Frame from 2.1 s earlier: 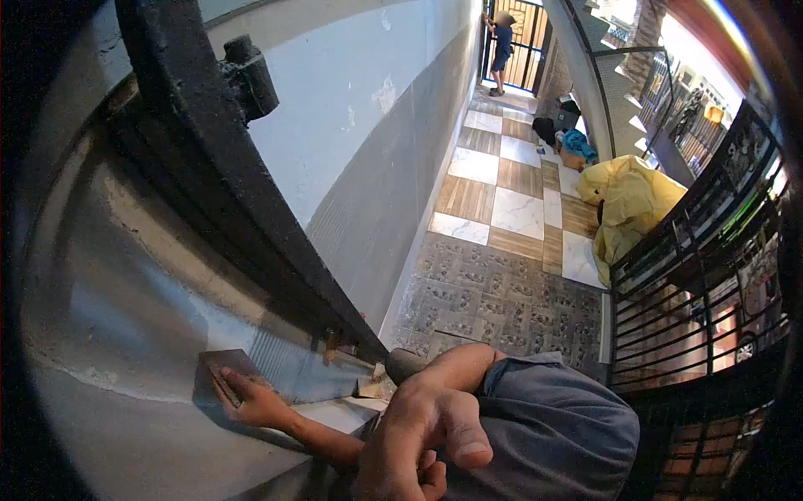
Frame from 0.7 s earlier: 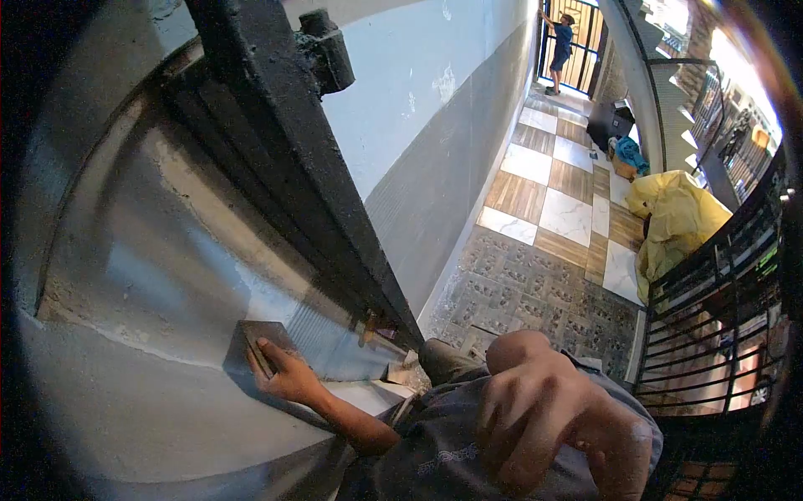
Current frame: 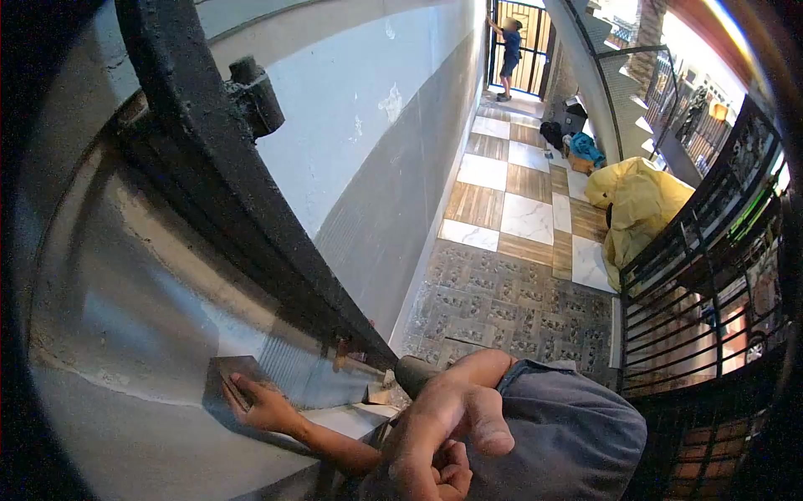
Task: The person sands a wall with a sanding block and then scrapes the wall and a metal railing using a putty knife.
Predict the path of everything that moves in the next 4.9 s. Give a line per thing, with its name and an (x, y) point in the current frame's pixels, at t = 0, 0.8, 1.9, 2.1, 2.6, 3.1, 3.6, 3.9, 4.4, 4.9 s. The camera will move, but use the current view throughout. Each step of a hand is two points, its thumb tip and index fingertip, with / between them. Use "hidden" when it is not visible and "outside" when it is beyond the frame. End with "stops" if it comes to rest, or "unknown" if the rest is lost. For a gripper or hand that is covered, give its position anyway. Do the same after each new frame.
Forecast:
flat rectangular metal scraper: (237, 376) (237, 375) (242, 371) (243, 372) (242, 372) (243, 371) (251, 367) (260, 362) (238, 329) (223, 317)
left hand: (234, 373)/(222, 374) (231, 374)/(223, 374) (234, 372)/(227, 373) (236, 372)/(227, 372) (236, 371)/(226, 370) (235, 372)/(227, 372) (244, 374)/(234, 368) (239, 369)/(236, 363) (227, 338)/(223, 334) (214, 330)/(204, 319)
right hand: (503, 450)/outside (439, 440)/(344, 434) (390, 442)/(322, 417) (384, 448)/(320, 421) (375, 450)/(319, 422) (372, 448)/(320, 423) (352, 445)/(316, 427) (301, 374)/(307, 384) (251, 328)/(241, 332) (233, 312)/(228, 309)

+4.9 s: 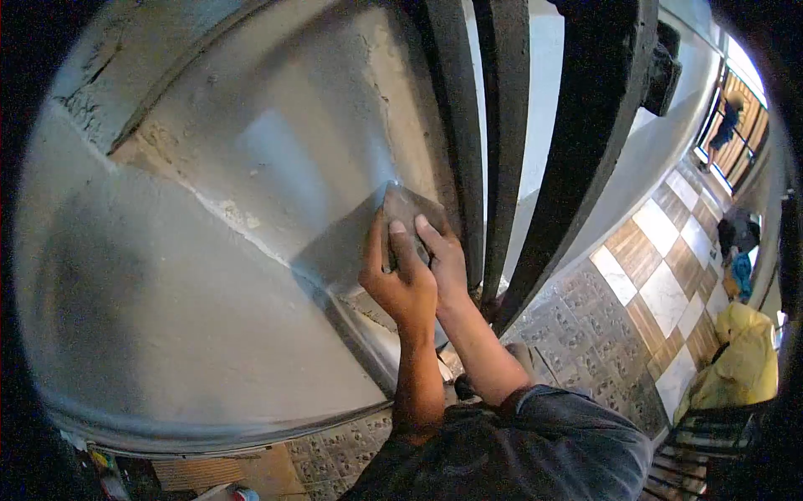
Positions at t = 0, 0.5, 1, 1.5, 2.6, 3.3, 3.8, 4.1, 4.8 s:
flat rectangular metal scraper: (409, 219) (415, 220) (412, 237) (413, 222) (415, 285) (422, 296) (421, 296) (402, 300) (439, 294)
left hand: (397, 228)/(389, 210) (403, 227)/(390, 205) (402, 239)/(383, 218) (398, 228)/(386, 206) (419, 291)/(408, 262) (429, 305)/(424, 273) (428, 303)/(420, 272) (403, 310)/(394, 283) (430, 296)/(424, 268)
right hand: (422, 220)/(413, 213) (426, 223)/(422, 210) (423, 237)/(415, 223) (428, 221)/(419, 208) (420, 326)/(412, 334) (542, 326)/(543, 320) (504, 346)/(506, 340) (519, 317)/(535, 302) (507, 312)/(529, 289)

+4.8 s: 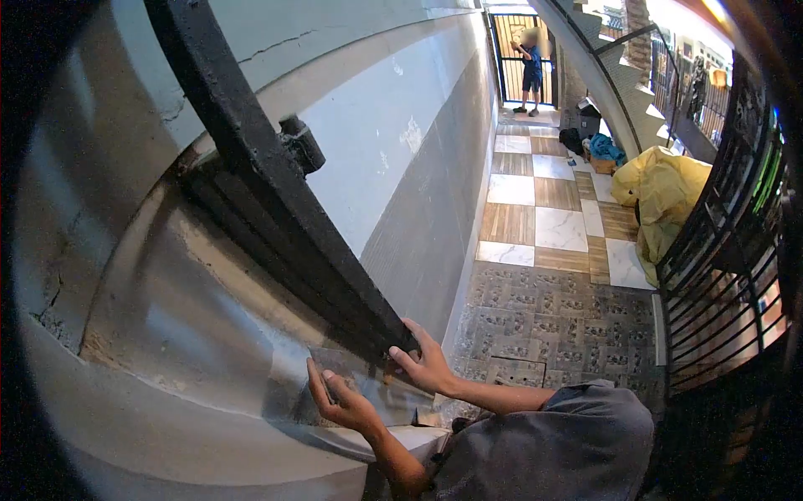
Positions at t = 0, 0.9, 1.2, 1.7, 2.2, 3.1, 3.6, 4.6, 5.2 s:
flat rectangular metal scraper: (331, 371) (320, 375) (319, 376) (318, 376) (314, 377) (307, 377) (308, 360) (306, 338) (317, 358)
left hand: (324, 375)/(310, 361) (310, 379)/(298, 369) (308, 382)/(297, 372) (307, 382)/(294, 372) (303, 382)/(291, 373) (297, 383)/(287, 376) (308, 367)/(291, 354) (299, 342)/(283, 337) (307, 350)/(295, 349)
right hand: (395, 349)/(401, 323) (397, 346)/(400, 322) (398, 345)/(401, 322) (398, 345)/(401, 323) (399, 345)/(401, 319) (400, 347)/(403, 320) (402, 348)/(401, 321) (491, 255)/(511, 235) (462, 312)/(490, 270)

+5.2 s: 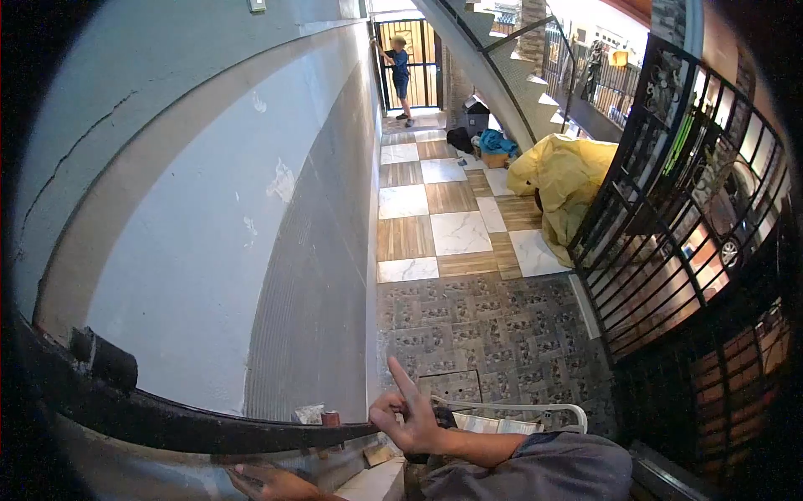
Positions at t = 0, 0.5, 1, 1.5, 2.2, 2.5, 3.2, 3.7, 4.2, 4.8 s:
flat rectangular metal scraper: (248, 471) (242, 467) (239, 481) (235, 479) (233, 482) (230, 481) outside outside outside (256, 474)
flat rectangular metal scraper: hidden hidden hidden hidden hidden hidden (357, 486) (356, 494) outside (276, 461)
left hand: (236, 468)/(226, 466) (238, 473)/(232, 469) (228, 498)/(229, 487) (222, 492)/(212, 483) outside/(223, 487) outside/(244, 481) outside outside outside (257, 484)/(250, 480)
right hand: (375, 409)/(393, 356) outside (270, 477)/(281, 486) (239, 469)/(236, 480) (245, 466)/(242, 474) (252, 471)/(250, 481) (361, 487)/(353, 497) (363, 480)/(354, 496) (277, 491)/(268, 494) (261, 464)/(259, 463)

